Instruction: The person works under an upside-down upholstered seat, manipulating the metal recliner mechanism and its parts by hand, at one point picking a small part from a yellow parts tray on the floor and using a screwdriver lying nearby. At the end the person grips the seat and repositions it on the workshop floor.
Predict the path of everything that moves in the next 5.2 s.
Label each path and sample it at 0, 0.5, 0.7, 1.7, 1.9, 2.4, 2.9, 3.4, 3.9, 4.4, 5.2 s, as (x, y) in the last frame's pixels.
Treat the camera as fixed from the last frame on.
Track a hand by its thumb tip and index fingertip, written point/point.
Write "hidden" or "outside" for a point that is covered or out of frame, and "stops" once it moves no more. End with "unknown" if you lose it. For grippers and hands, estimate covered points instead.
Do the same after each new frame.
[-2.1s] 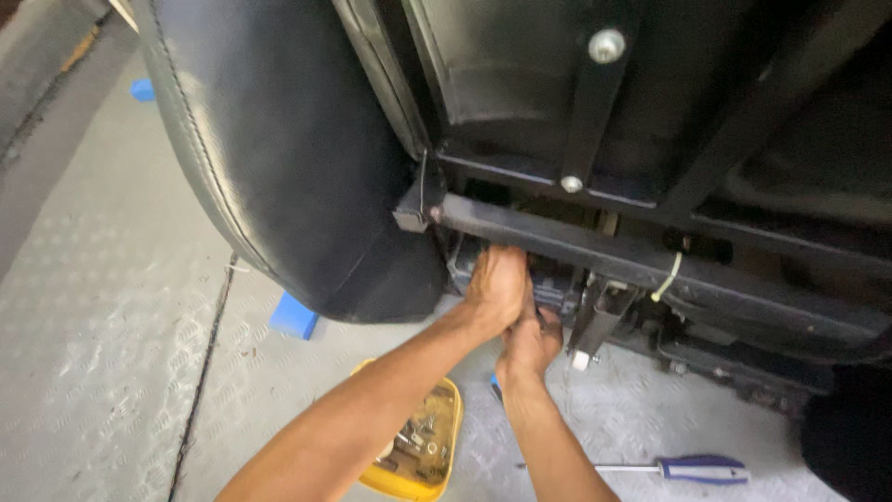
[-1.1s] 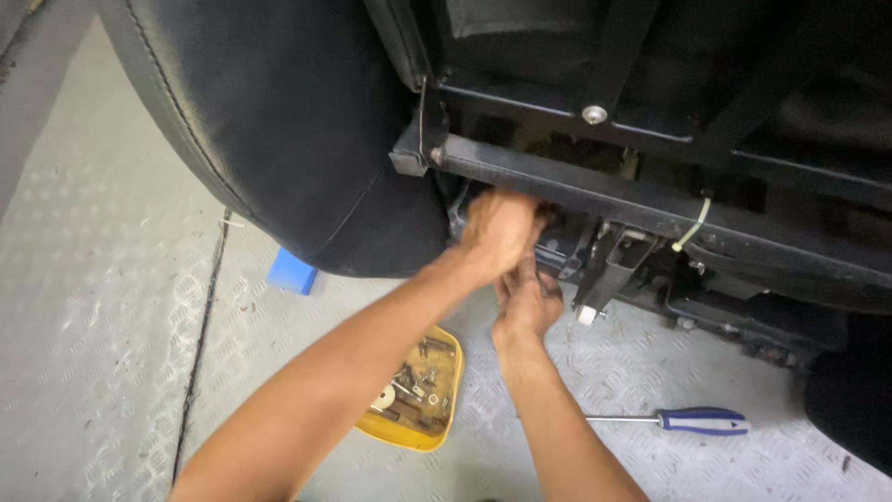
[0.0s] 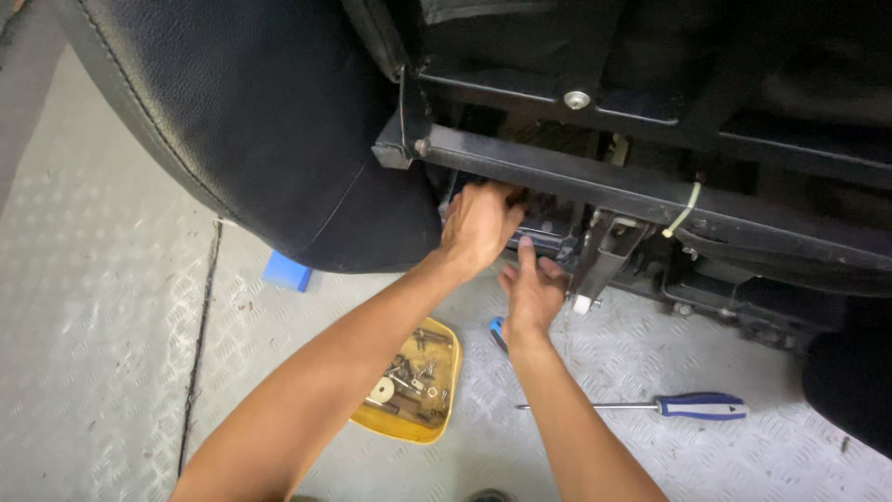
left hand: (517, 207)/(517, 195) (508, 221)/(457, 165) (512, 223)/(464, 163) (508, 225)/(472, 164) (509, 225)/(474, 167) (509, 224)/(479, 167) (502, 252)/(473, 170) (499, 248)/(490, 187) (519, 211)/(516, 201) (519, 206)/(512, 207) (511, 215)/(510, 203)
right hand: (525, 244)/(541, 259) (515, 271)/(584, 249) (517, 275)/(583, 249) (521, 293)/(579, 255) (523, 291)/(578, 253) (558, 259)/(578, 248) (560, 252)/(575, 242) (557, 255)/(578, 243) (533, 227)/(570, 246) stops

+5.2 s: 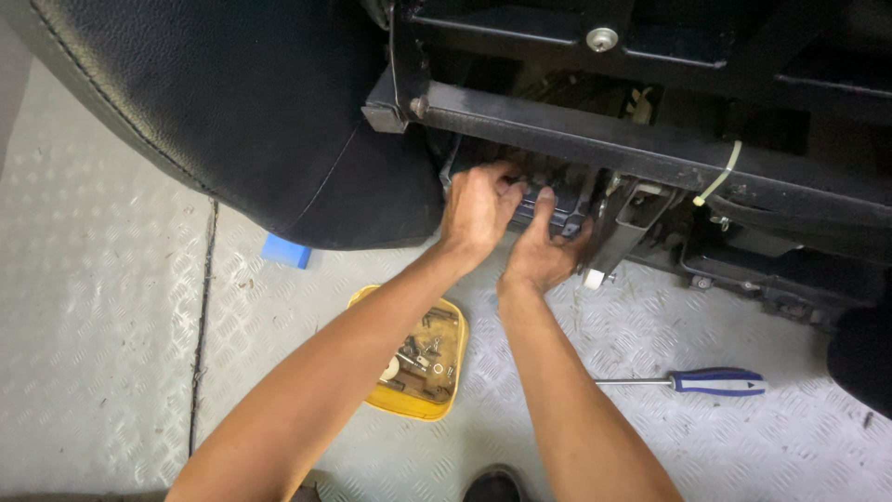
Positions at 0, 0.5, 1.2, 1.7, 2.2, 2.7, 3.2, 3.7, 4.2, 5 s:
left hand: (518, 184)/(517, 170) (493, 178)/(491, 165) (488, 185)/(478, 146) (488, 192)/(462, 135) (498, 195)/(473, 150) (501, 192)/(471, 140) (495, 219)/(475, 150) (493, 218)/(480, 161) (483, 210)/(478, 150) (495, 212)/(474, 149)
right hand: (545, 193)/(585, 212) (549, 191)/(594, 205) (540, 203)/(592, 210) (537, 255)/(589, 227) (554, 264)/(588, 229) (578, 255)/(590, 233) (601, 239)/(596, 237) (594, 241)/(601, 236) stops

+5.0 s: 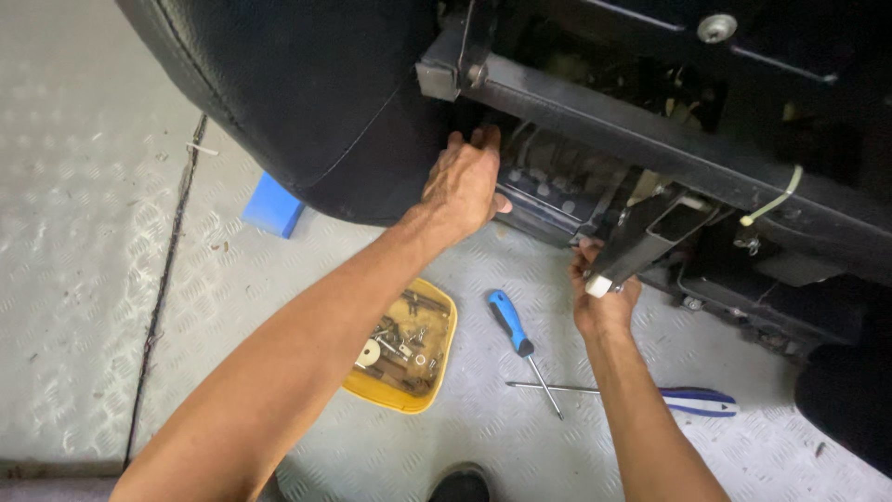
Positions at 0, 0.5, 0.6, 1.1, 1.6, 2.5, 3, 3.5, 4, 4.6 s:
left hand: (502, 206)/(491, 138) (489, 178)/(486, 145) (490, 181)/(486, 148) (478, 155)/(490, 137) (518, 185)/(494, 136) (516, 191)/(492, 142) (508, 187)/(490, 133) (512, 186)/(500, 131) (526, 171)/(520, 137) (530, 174)/(520, 136)

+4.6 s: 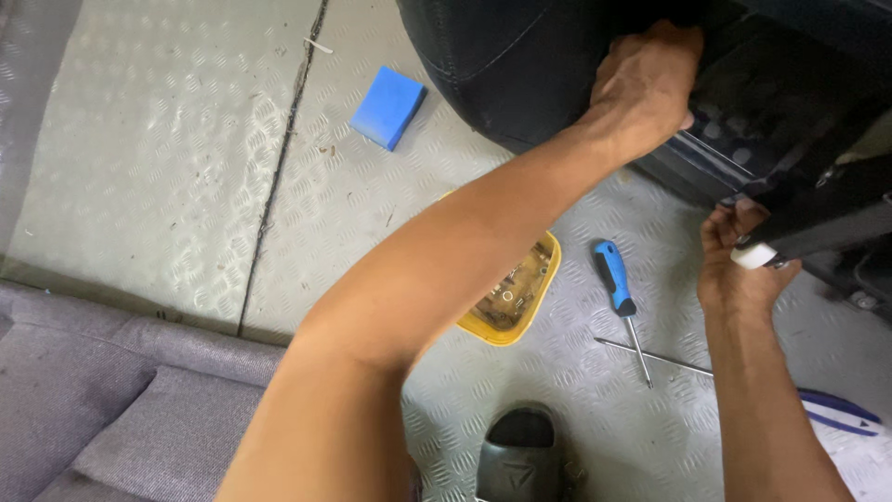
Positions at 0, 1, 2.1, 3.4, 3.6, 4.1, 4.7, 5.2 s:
left hand: (689, 108)/(691, 55) (660, 96)/(651, 57) (640, 106)/(639, 40) (597, 68)/(590, 24) (602, 75)/(592, 31) (693, 165)/(598, 59) (685, 155)/(611, 116) (682, 157)/(608, 108)
right hand: (740, 203)/(748, 207) (746, 211)/(746, 212) (718, 212)/(711, 203) (672, 200)/(662, 191) (670, 203)/(656, 193) (682, 234)/(670, 225) (696, 237)/(688, 233) (696, 237)/(686, 230)

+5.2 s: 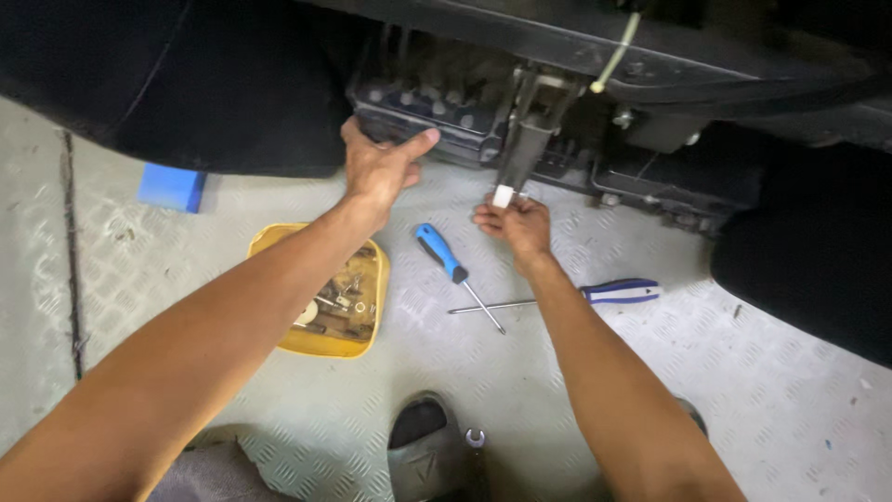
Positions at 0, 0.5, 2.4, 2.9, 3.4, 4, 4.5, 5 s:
blue and black handled screwdriver: (452, 266) (452, 266) (452, 266) (452, 266) (452, 266) (452, 266) (452, 266) (444, 240)
left hand: (434, 137)/(371, 115) (430, 213)/(411, 184) unknown
right hand: (493, 196)/(484, 193) (490, 199)/(481, 192) (443, 244)/(448, 217) (430, 258)/(440, 228) (435, 259)/(446, 230) (435, 260)/(448, 224) (436, 260)/(445, 231) (443, 257)/(451, 227)

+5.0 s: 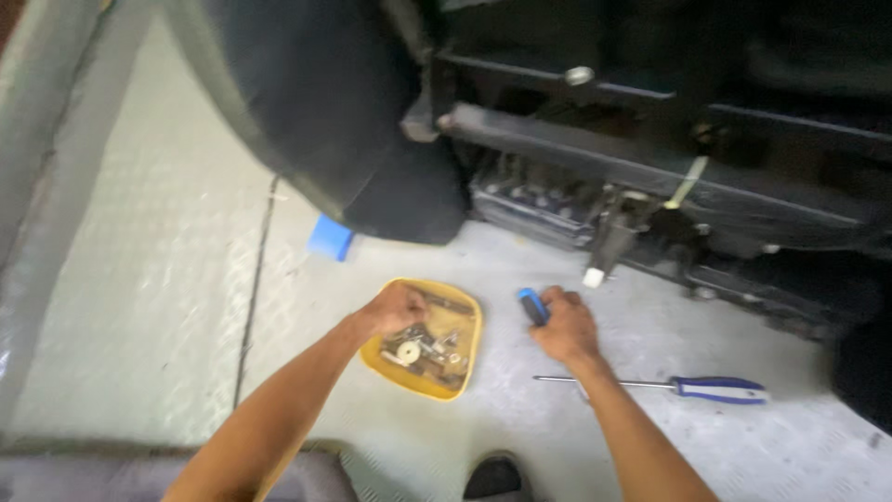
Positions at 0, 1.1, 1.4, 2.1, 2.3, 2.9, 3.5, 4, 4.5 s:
small metal screw: hidden hidden hidden hidden hidden hidden hidden (428, 344) (401, 283)
left hand: (425, 315)/(424, 315) (451, 336)/(450, 331) (424, 295)/(433, 297) (447, 343)/(443, 337) (435, 308)/(432, 318) (408, 353)/(403, 342) (411, 349)/(409, 350) (418, 353)/(419, 353) (401, 277)/(401, 277)

